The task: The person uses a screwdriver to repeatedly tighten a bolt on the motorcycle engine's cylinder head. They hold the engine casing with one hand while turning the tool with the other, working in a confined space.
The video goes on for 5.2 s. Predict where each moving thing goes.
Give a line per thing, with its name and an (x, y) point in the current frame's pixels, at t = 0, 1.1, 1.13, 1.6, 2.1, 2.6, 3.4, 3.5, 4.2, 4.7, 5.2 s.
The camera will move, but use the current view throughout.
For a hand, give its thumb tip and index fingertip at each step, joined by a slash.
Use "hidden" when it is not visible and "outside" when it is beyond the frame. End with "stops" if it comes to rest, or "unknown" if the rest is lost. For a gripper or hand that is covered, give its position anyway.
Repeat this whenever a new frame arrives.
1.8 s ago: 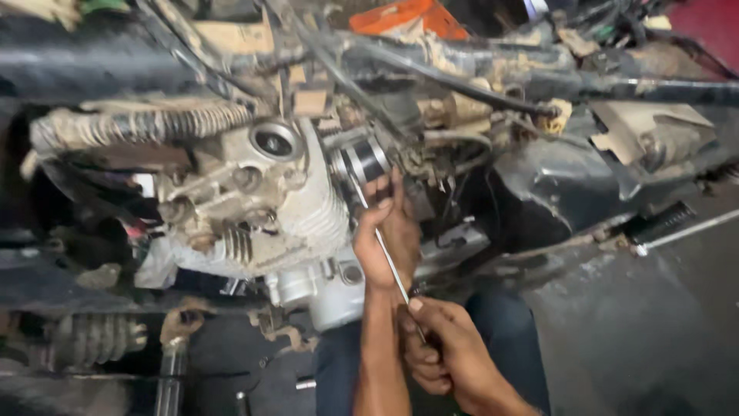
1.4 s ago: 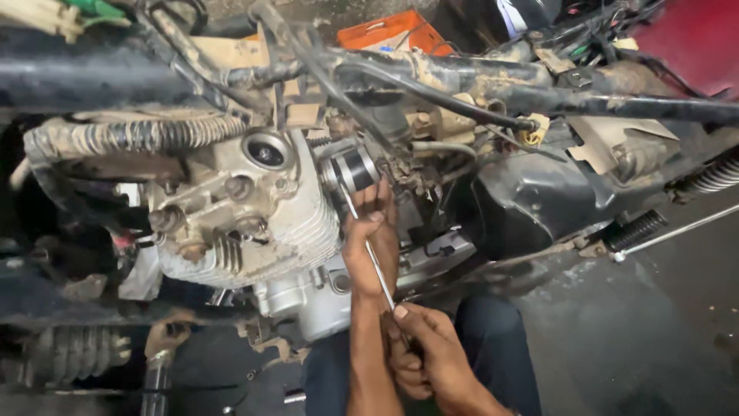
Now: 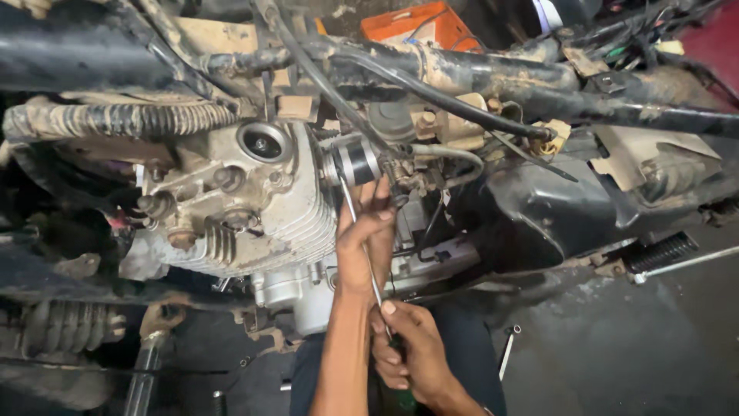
long green-handled screwdriver: (376, 291) (372, 288) (372, 288) (390, 298) (393, 304) (390, 299) (388, 302) (386, 301) (386, 308) (456, 356) (397, 290)
left hand: (380, 222)/(372, 182) (382, 210)/(382, 163) (384, 209)/(381, 163) (426, 180)/(435, 173) (436, 151)/(438, 144) (435, 166)/(440, 165) (431, 176)/(435, 177) (430, 178)/(433, 180) (434, 179)/(434, 180) (424, 176)/(412, 156) (367, 218)/(365, 188)
right hand: (391, 302)/(383, 329) (384, 305)/(368, 324) (383, 306)/(368, 324) (401, 302)/(385, 323) (403, 303)/(386, 327) (397, 307)/(377, 324) (395, 326)/(380, 344) (396, 327)/(381, 343) (397, 358)/(383, 373) (473, 410)/(446, 389) (405, 307)/(384, 306)

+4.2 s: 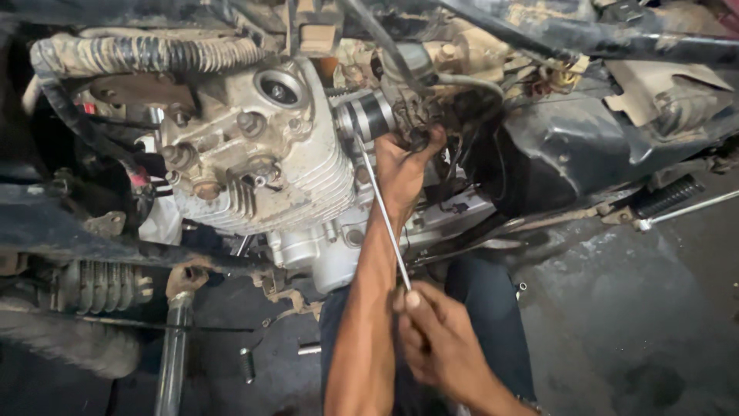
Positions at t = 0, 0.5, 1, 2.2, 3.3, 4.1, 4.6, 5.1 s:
long green-handled screwdriver: (401, 263) (470, 306) (412, 244) (398, 222) (398, 220) (391, 203) (390, 201) (424, 243)
left hand: (444, 133)/(444, 134) (435, 129)/(421, 111) (380, 174)/(375, 146) (371, 201)/(373, 170) (380, 216)/(377, 186) (364, 224)/(396, 205) (345, 221)/(392, 204) (391, 188)/(376, 159)
right hand: (414, 308)/(400, 324) (488, 353)/(461, 337) (421, 259)/(400, 260) (400, 190)/(376, 182) (398, 179)/(372, 168) (388, 157)/(376, 152) (389, 151)/(377, 151) (435, 249)/(408, 248)

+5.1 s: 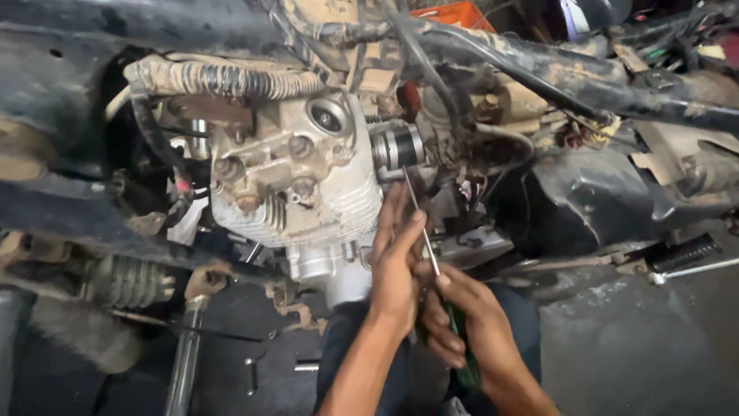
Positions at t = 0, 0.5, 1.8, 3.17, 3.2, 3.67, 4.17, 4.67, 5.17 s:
long green-handled screwdriver: (438, 275) (441, 302) (414, 297) (422, 293) (420, 298) (445, 305) (461, 315) (471, 311) (408, 319)
left hand: (411, 218)/(398, 187) (400, 193)/(405, 161) (429, 204)/(420, 163) (419, 173)/(404, 191) (417, 174)/(405, 188) (400, 185)/(411, 147) (416, 185)/(412, 177) (439, 128)/(427, 121) (464, 154)/(455, 147)
right hand: (448, 282)/(421, 277) (457, 342)/(437, 338) (424, 325)/(397, 330) (400, 341)/(426, 329) (396, 340)/(419, 329) (427, 355)/(450, 332) (439, 352)/(457, 328) (447, 345)/(470, 321) (380, 369)/(410, 358)

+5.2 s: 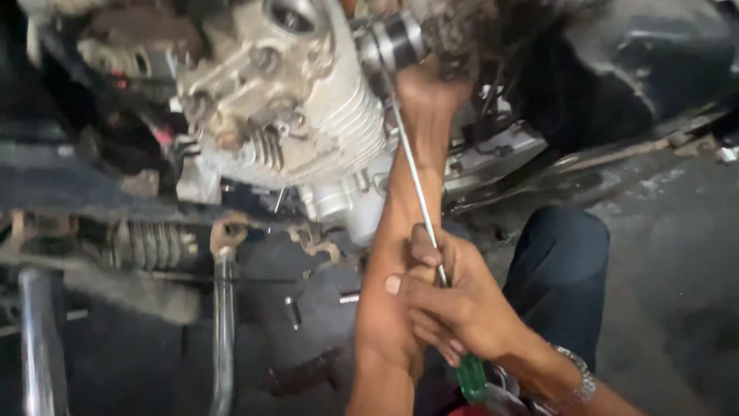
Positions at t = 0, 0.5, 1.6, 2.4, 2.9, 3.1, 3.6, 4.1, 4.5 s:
long green-handled screwdriver: (432, 237) (463, 207) (436, 209) (445, 203) (415, 213) (404, 204) (450, 198) (467, 198) (445, 212)
left hand: (479, 41)/(467, 36) (476, 66)/(466, 62) (464, 214)/(467, 209) (467, 212)/(470, 209) (463, 212)/(467, 211) (464, 203)/(469, 203) (462, 100)/(469, 101) (447, 95)/(461, 89) (442, 86)/(456, 77)
right hand: (409, 289)/(439, 274) (446, 260)/(484, 244) (399, 259)/(428, 244) (411, 250)/(434, 238) (380, 247)/(400, 236) (370, 248)/(389, 239) (420, 246)/(452, 229) (427, 250)/(454, 222) (416, 243)/(427, 227)

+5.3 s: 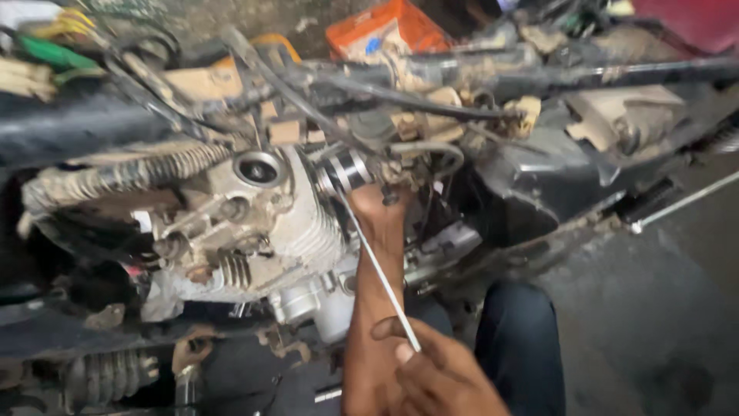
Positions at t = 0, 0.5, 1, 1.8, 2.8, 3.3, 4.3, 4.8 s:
long green-handled screwdriver: (404, 321) (387, 299) (422, 344) (423, 293) (411, 277) (389, 244) (374, 234) (359, 244)
left hand: (380, 244)/(398, 230) (366, 169)/(387, 153) (352, 160)/(377, 141) (376, 223)/(373, 197) (376, 233)/(378, 239) (371, 224)/(379, 214) (338, 269)/(380, 265) (319, 236)/(327, 201)
right hand: (386, 336)/(363, 326) (392, 307)/(410, 358) (431, 371)/(439, 410) (436, 307)/(411, 305) (417, 270)/(393, 270) (405, 243)/(387, 254) (384, 219)/(369, 231) (355, 220)/(347, 228)

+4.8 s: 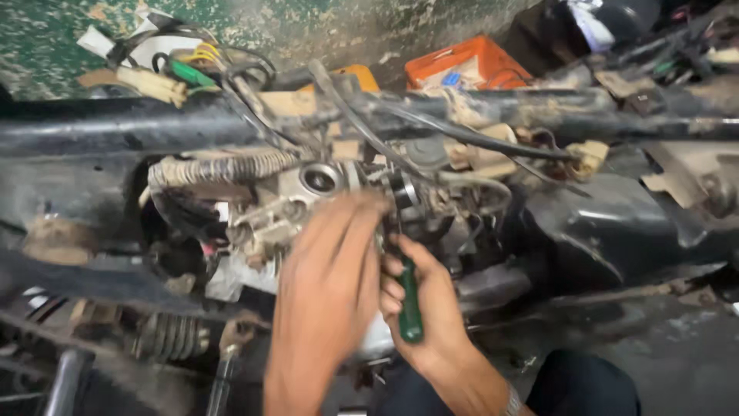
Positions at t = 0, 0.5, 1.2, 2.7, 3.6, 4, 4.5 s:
long green-handled screwdriver: (403, 266) (396, 261) (415, 265) (418, 267) (433, 325) (408, 322) (371, 330)
left hand: (362, 247)/(374, 215) (372, 170)/(365, 165) (374, 166)/(376, 157) (393, 182)/(387, 180) (368, 163)/(362, 165) (359, 166)/(371, 153) (369, 173)/(376, 146)
right hand: (402, 241)/(393, 247) (377, 250)/(369, 226) (409, 246)/(391, 235) (398, 238)/(389, 228) (452, 376)/(423, 353) (419, 360)/(399, 339) (366, 361)/(342, 339)

